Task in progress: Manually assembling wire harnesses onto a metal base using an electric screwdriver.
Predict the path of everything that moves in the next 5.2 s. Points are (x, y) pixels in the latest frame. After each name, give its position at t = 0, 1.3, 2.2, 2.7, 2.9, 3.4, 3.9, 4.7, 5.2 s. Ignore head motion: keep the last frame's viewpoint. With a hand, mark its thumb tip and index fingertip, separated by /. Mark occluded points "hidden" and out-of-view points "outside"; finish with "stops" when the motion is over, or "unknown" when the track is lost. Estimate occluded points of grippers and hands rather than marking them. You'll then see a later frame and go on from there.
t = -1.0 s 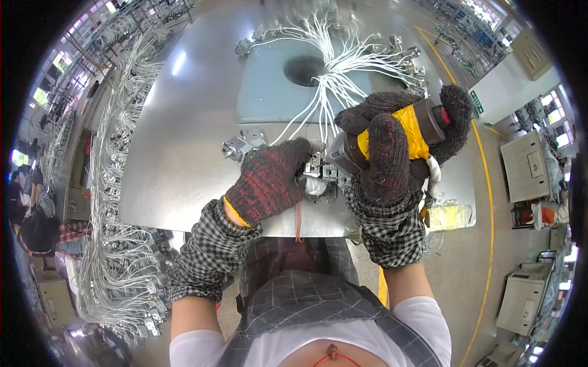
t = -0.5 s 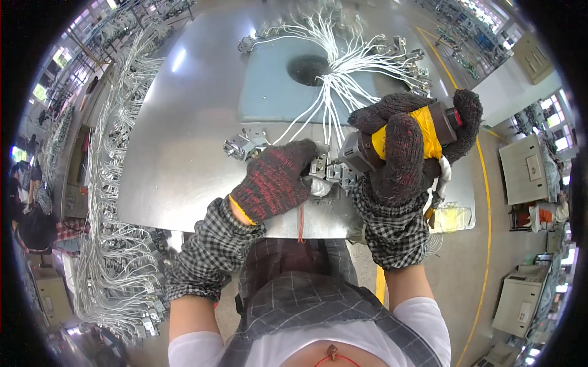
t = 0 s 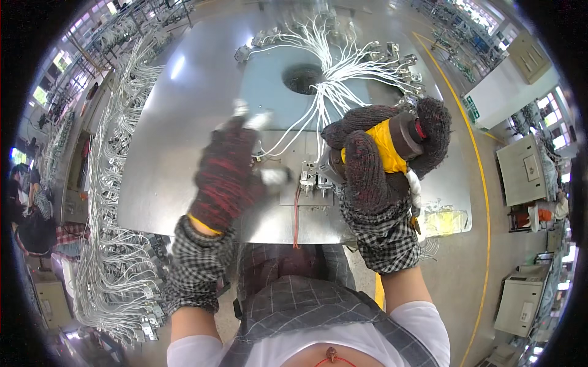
electric screwdriver with yellow tape: (381, 147) (407, 135) (380, 145) (382, 146) (401, 138) (403, 139) (372, 148) (387, 168) (399, 153)
metal switch with white wire: (254, 160) (296, 166) (323, 184) stops
metal switch with white wire: (232, 156) (232, 156) (264, 155) (281, 154) (293, 168) (300, 172) (310, 174) stops
bundle of white wires with metal switches: (296, 39) (296, 39) (296, 39) (296, 39) (296, 39) (296, 39) (296, 39) (289, 29) (247, 40)
left hand: (269, 167)/(264, 125) (318, 196)/(306, 152) (264, 171)/(276, 134) (272, 143)/(288, 140) (296, 183)/(293, 150) (315, 189)/(308, 151) (314, 195)/(311, 158) (320, 57)/(329, 51) (285, 50)/(284, 47)
right hand: (343, 137)/(401, 93) (420, 112)/(462, 90) (360, 136)/(367, 106) (347, 134)/(374, 97) (398, 119)/(441, 88) (405, 115)/(458, 91) (357, 126)/(431, 89) (359, 162)/(341, 147) (383, 146)/(392, 109)

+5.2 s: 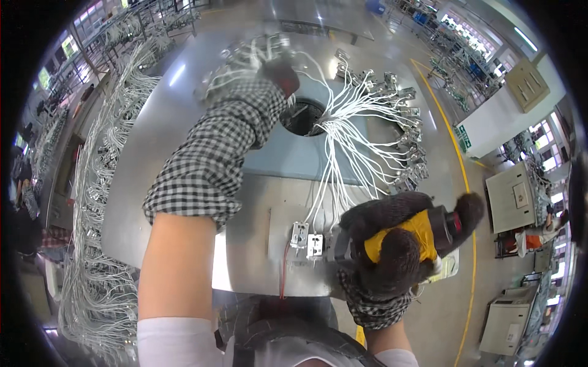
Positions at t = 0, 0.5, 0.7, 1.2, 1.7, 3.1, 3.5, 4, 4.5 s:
electric screwdriver with yellow tape: (400, 240) (343, 256) (379, 237) (436, 204) (386, 183) (393, 226) (383, 234) (380, 238) (373, 237)
bundle of white wires with metal switches: (246, 66) (209, 152) (218, 169) (226, 149) stops
metal switch with white wire: hidden hidden hidden (277, 216) (270, 222) (300, 227) (302, 230) (303, 232) (300, 228)
left hand: (285, 81)/(284, 77) (286, 124)/(272, 104) (295, 132)/(282, 108) (264, 228)/(269, 221) (279, 238)/(270, 198) (308, 254)/(304, 212) (305, 253)/(302, 217) (311, 259)/(306, 216) (268, 217)/(267, 209)
right hand: (385, 237)/(398, 185) (322, 274)/(336, 221) (365, 247)/(381, 204) (431, 193)/(459, 149) (378, 164)/(410, 128) (397, 214)/(461, 176) (365, 230)/(434, 176) (351, 225)/(420, 180) (347, 222)/(438, 178)

